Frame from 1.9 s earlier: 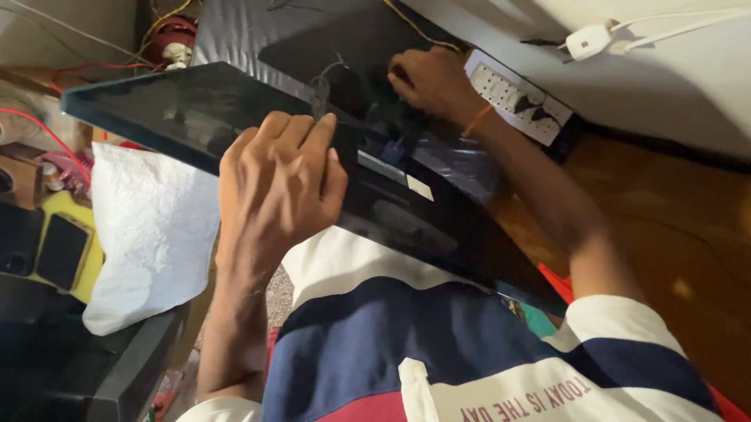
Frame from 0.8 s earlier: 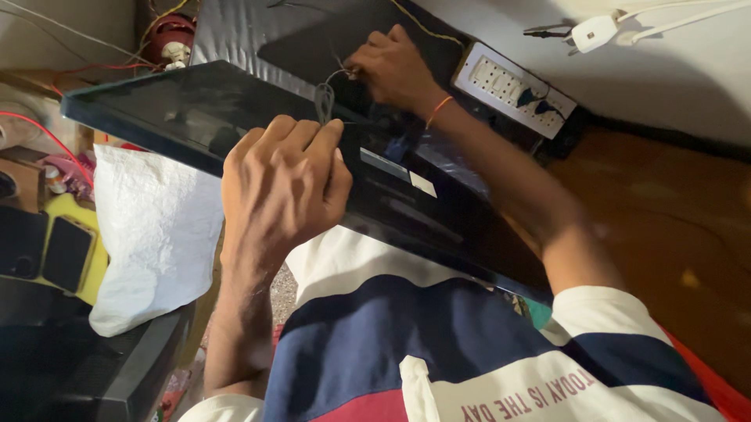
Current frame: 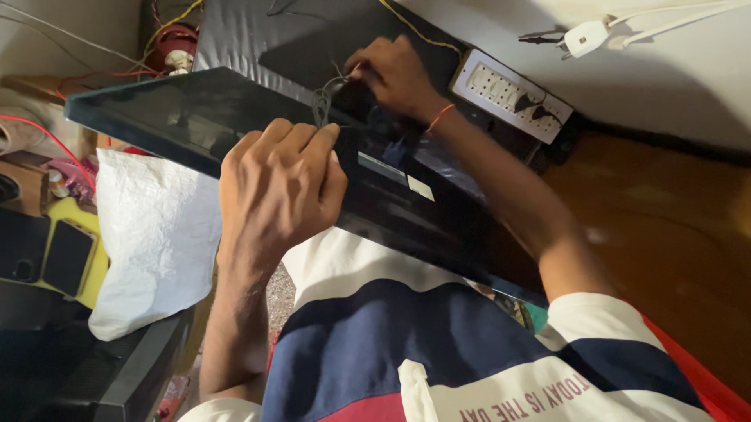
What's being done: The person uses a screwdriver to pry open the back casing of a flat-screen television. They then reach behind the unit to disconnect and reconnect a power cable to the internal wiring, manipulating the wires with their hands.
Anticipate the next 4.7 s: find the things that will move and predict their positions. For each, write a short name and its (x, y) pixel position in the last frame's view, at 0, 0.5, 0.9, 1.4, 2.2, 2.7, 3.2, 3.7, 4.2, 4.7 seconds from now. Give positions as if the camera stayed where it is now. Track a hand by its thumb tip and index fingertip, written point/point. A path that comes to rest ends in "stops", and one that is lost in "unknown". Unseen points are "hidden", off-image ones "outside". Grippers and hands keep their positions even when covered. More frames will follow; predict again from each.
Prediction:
black flat-screen television: (334, 185) (336, 183) (336, 183) (338, 186) (340, 184) (347, 183) (355, 174) (357, 180) (352, 180) (351, 182)
small red-handled brush: (356, 74) (359, 60) (396, 83) (430, 90) (407, 57) (445, 79) (491, 85) (456, 121) (472, 109) (488, 108)
right hand: (357, 78)/(352, 69) (364, 63)/(357, 56) (401, 94)/(398, 87) (429, 84)/(430, 78) (406, 66)/(403, 60) (444, 85)/(444, 81) (495, 93)/(492, 97) (463, 140)/(463, 129) (480, 108)/(476, 102) (491, 109)/(489, 105)

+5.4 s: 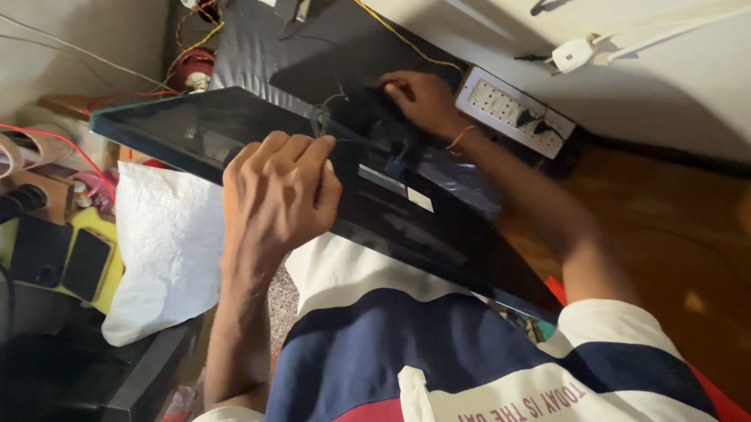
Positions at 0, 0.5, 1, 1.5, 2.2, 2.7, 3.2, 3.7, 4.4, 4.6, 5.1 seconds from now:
black flat-screen television: (340, 197) (335, 189) (332, 190) (327, 189) (325, 187) (327, 186) (327, 189) (327, 189) stops
small red-handled brush: (383, 84) (351, 80) (352, 86) (365, 56) (387, 39) (380, 34) (348, 21) (347, 15) (344, 72) (356, 87) (442, 44)
thin coiled grey cable: (320, 118) (314, 116) (314, 116) (309, 115) (310, 115) (310, 116) (311, 121) (311, 118) (311, 135) (315, 128) (313, 122)
left hand: (324, 160)/(326, 142) (327, 160)/(325, 140) (324, 160)/(325, 141) (320, 159)/(319, 139) (323, 161)/(321, 140) (324, 163)/(321, 140) (327, 163)/(324, 144) (328, 168)/(325, 150) (332, 165)/(316, 181) (331, 163)/(322, 169) (327, 160)/(324, 148)
right hand: (391, 82)/(386, 75) (359, 78)/(356, 72) (358, 76)/(356, 71) (375, 56)/(373, 52) (383, 50)/(382, 41) (385, 55)/(384, 37) (361, 32)/(352, 16) (356, 24)/(347, 10) (368, 69)/(351, 55) (375, 83)/(362, 73) (443, 49)/(443, 41)

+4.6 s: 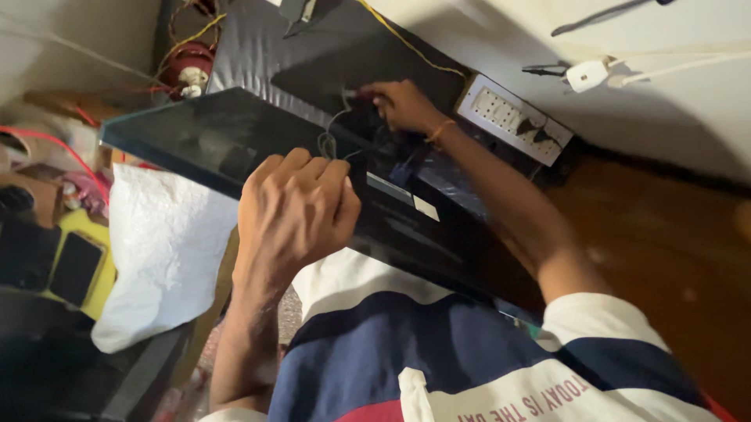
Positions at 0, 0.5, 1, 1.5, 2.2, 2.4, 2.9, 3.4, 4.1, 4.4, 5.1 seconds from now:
small red-handled brush: (359, 94) (447, 57) (463, 89) (462, 88) (460, 106) (447, 95) (449, 111) (426, 120) (416, 119) (381, 84) (375, 89)
thin coiled grey cable: (327, 144) (325, 138) (326, 137) (328, 138) (334, 142) (333, 138) (329, 137) (329, 134) (330, 134) (329, 130) (331, 125)
left hand: (342, 179)/(332, 185) (338, 176)/(334, 164) (338, 173)/(336, 162) (342, 175)/(340, 164) (347, 178)/(346, 166) (347, 175)/(345, 165) (342, 171)/(340, 159) (336, 167)/(335, 158) (338, 168)/(339, 158) (340, 164)/(339, 155) (342, 163)/(342, 149)
right hand: (378, 91)/(365, 80) (448, 62)/(448, 53) (469, 84)/(465, 82) (465, 89)/(460, 87) (455, 104)/(452, 100) (459, 102)/(453, 94) (456, 114)/(456, 109) (456, 106)/(446, 106) (410, 120)/(410, 113) (392, 94)/(381, 84) (377, 106)/(372, 95)

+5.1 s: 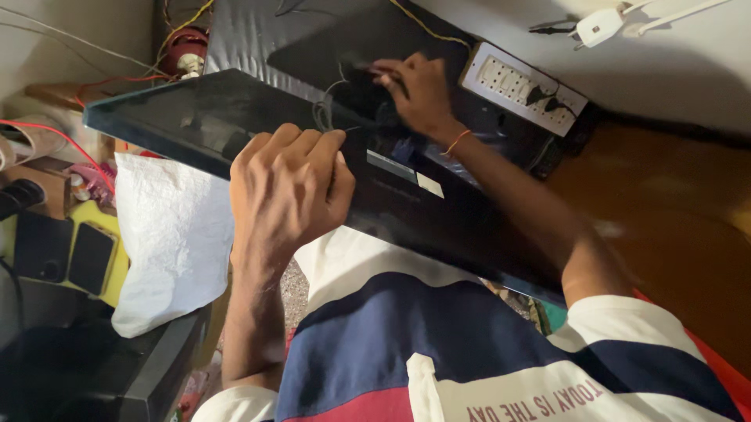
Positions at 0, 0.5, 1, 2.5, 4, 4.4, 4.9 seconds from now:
small red-handled brush: (373, 71) (379, 100) (395, 89) (424, 99) (460, 122) (476, 126) (477, 137)
thin coiled grey cable: (322, 114) (327, 111) (327, 111) (325, 116) (348, 112) (351, 141) (363, 155)
left hand: (337, 152)/(336, 137) (335, 150)/(338, 134) (334, 148)/(337, 134) (334, 149)/(335, 137) (334, 141)/(348, 128) (339, 140)/(356, 123) (358, 162)/(374, 124)
right hand: (377, 89)/(371, 78) (386, 98)/(383, 87) (398, 99)/(396, 91) (422, 95)/(419, 89) (467, 137)/(462, 125) (484, 144)/(478, 130) (488, 153)/(483, 144)

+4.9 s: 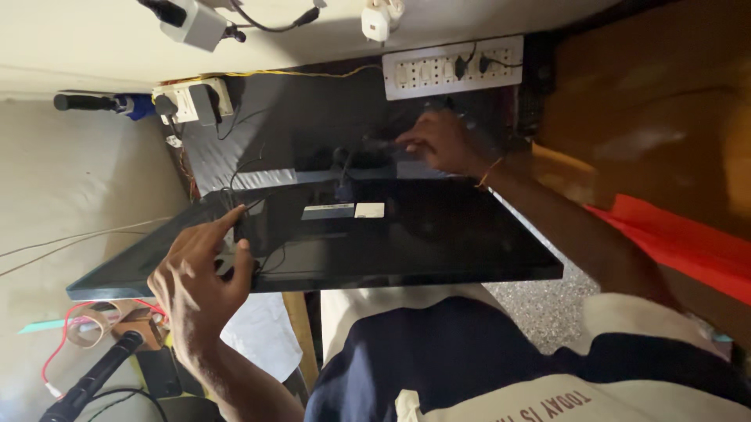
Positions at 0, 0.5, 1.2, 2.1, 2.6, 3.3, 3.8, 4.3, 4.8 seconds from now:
black flat-screen television: (329, 237) (325, 239) (327, 234) (328, 218) (334, 216) (336, 235) (325, 237) stops
small red-handled brush: (393, 144) (412, 153) (402, 149) (565, 171) (549, 285) (554, 299) (566, 308) (579, 303) (610, 314)
thin coiled grey cable: (241, 234) (241, 236) (240, 241) (225, 206) (256, 225) hidden hidden hidden hidden
left hand: (241, 241)/(236, 209) (237, 239)/(233, 207) (234, 239)/(231, 208) (238, 235)/(235, 215) (258, 242)/(258, 215) (311, 168)/(332, 158) (340, 157)/(360, 148) (320, 148)/(331, 127) (230, 200)/(241, 176)
right hand: (410, 151)/(403, 146) (420, 151)/(416, 145) (416, 153)/(408, 149) (626, 203)/(601, 190) (528, 280)/(531, 275) (528, 271)/(529, 271) (538, 272)/(542, 271) (555, 274)/(555, 273) (580, 287)/(582, 282)

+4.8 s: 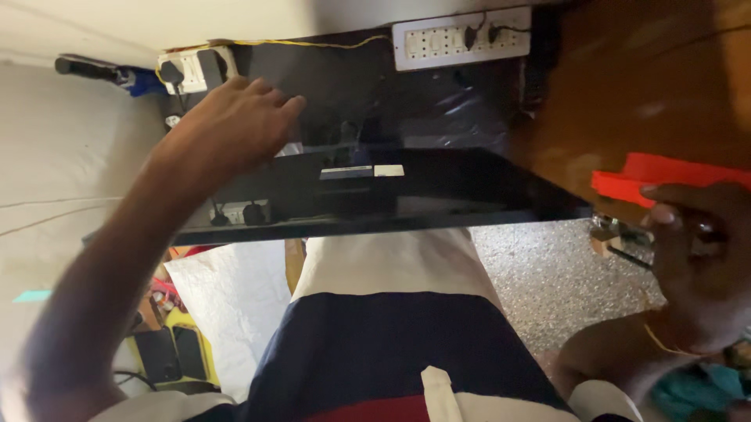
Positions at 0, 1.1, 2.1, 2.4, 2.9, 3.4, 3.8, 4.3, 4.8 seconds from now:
black flat-screen television: (352, 195) (359, 195) (360, 191) (363, 188) (367, 178) (371, 165) (369, 150) (375, 139) (363, 131)
small red-handled brush: (702, 232) (453, 219) hidden hidden hidden hidden hidden hidden hidden
left hand: (278, 130)/(289, 105) (308, 209)/(307, 205) (316, 176)/(310, 165) (317, 176)/(310, 165) (322, 167)/(315, 156) (328, 159)/(321, 147) (329, 153)/(321, 140) (329, 147)/(319, 134) (326, 147)/(312, 132)
right hand: (665, 207)/(666, 203) (389, 196)/(388, 190) (392, 181)/(392, 177) (398, 183)/(399, 179) (399, 173)/(399, 170) (395, 158)/(394, 154) (391, 148)/(391, 144) (395, 137)/(395, 133) (391, 139)/(391, 132)

